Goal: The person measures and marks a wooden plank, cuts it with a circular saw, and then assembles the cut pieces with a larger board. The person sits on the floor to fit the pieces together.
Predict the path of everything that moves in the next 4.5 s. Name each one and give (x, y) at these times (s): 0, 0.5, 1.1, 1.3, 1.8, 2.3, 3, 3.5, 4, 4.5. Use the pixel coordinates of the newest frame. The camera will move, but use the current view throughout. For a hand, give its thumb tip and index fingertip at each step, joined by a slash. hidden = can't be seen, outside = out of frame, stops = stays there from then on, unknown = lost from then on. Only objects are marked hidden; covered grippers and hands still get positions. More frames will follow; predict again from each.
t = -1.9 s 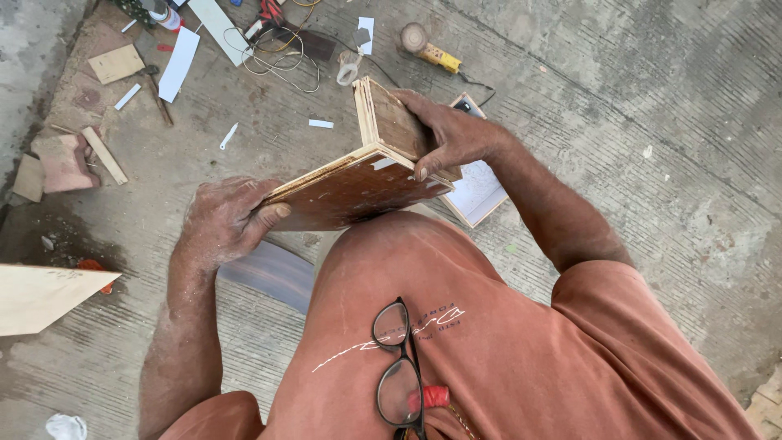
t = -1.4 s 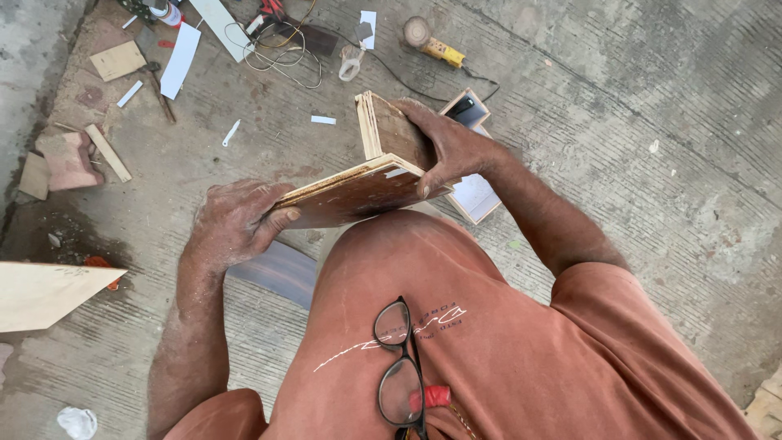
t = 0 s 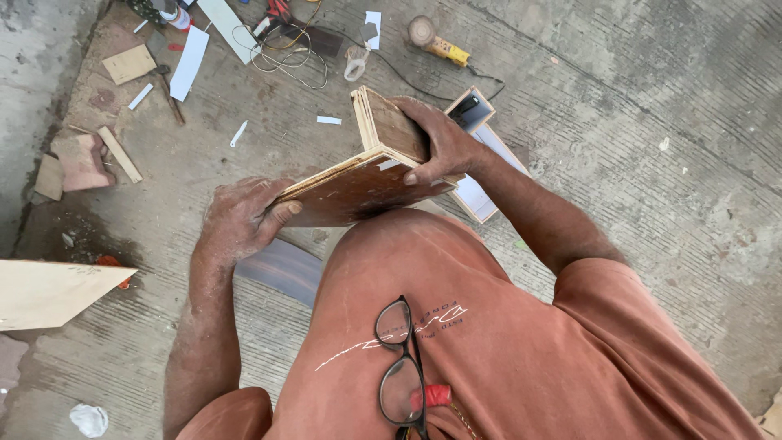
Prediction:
large brown plywood board with tape tabs: (357, 193) (354, 184) (364, 181) (345, 209) (283, 211) (239, 191) (177, 146) (181, 64) (258, 57) (284, 45)
stack of narrow plywood planks: (391, 127) (392, 125) (450, 130) (418, 167) (350, 164) (282, 138) (212, 88) (222, 58) (285, 54) (311, 33)
left hand: (300, 209)/(292, 182) (306, 191)/(288, 164) (297, 211)/(274, 176) (312, 222)/(304, 200) (256, 227)/(256, 215) (227, 205)/(223, 195) (172, 163)/(175, 156) (188, 163)/(185, 163) (167, 139)/(172, 144) (229, 25)/(225, 30)
right hand: (408, 181)/(388, 105) (404, 178)/(391, 104) (450, 188)/(439, 114) (420, 214)/(413, 141) (341, 211)/(352, 141) (274, 186)/(286, 115) (223, 131)/(209, 56) (228, 90)/(226, 21) (282, 77)/(296, 32) (298, 56)/(316, 25)

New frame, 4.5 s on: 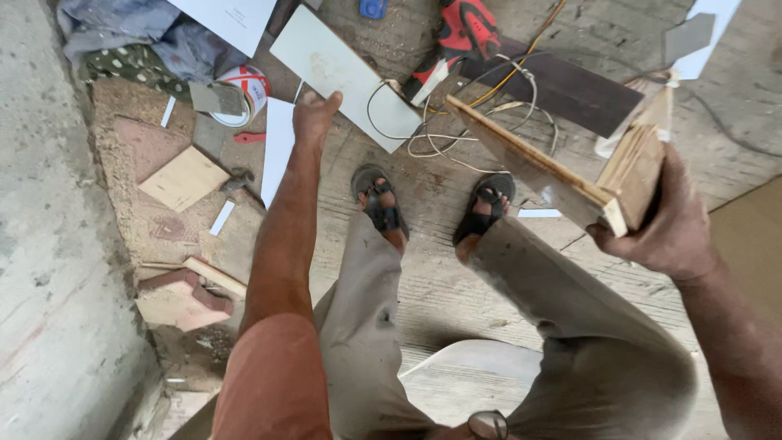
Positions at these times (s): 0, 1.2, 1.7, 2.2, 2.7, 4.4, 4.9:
large brown plywood board with tape tabs: (532, 169) (604, 49) (615, 60) (561, 94) (503, 100) hidden hidden
stack of narrow plywood planks: (635, 165) (669, 120) (660, 111) (609, 114) (603, 174) (590, 126) (590, 126)
hammer with dark wooden handle: hidden outside (321, 107) stops
left hand: (355, 77)/(340, 77) outside (324, 124)/(304, 111) (538, 84)/(573, 17) (499, 93)/(506, 50) unknown
right hand: (594, 229)/(652, 138) (698, 47)/(715, 15) (716, 31)/(711, 25) (583, 129)/(621, 82) (588, 171)/(643, 134) (566, 231)/(579, 218) (594, 223)/(607, 208)

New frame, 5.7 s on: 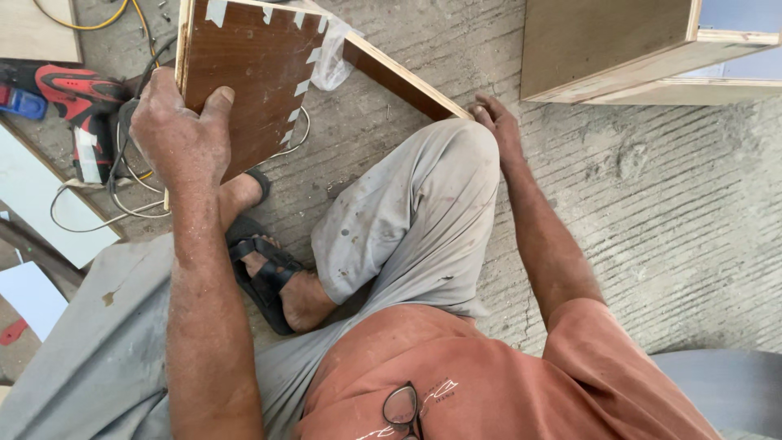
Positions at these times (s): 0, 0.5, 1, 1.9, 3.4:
large brown plywood board with tape tabs: (244, 86) (247, 81) (251, 80) (254, 88) (417, 56)
stack of narrow plywood planks: (397, 76) (387, 70) (390, 78) (404, 88) (375, 87)
left hand: (229, 89)/(192, 77) (238, 74)/(193, 63) (244, 56)/(193, 39) (243, 58)/(194, 40) unknown
right hand: (469, 105)/(471, 89) (419, 104)/(401, 56) (393, 126)/(381, 41) (403, 97)/(378, 65) (499, 6)/(481, 20)

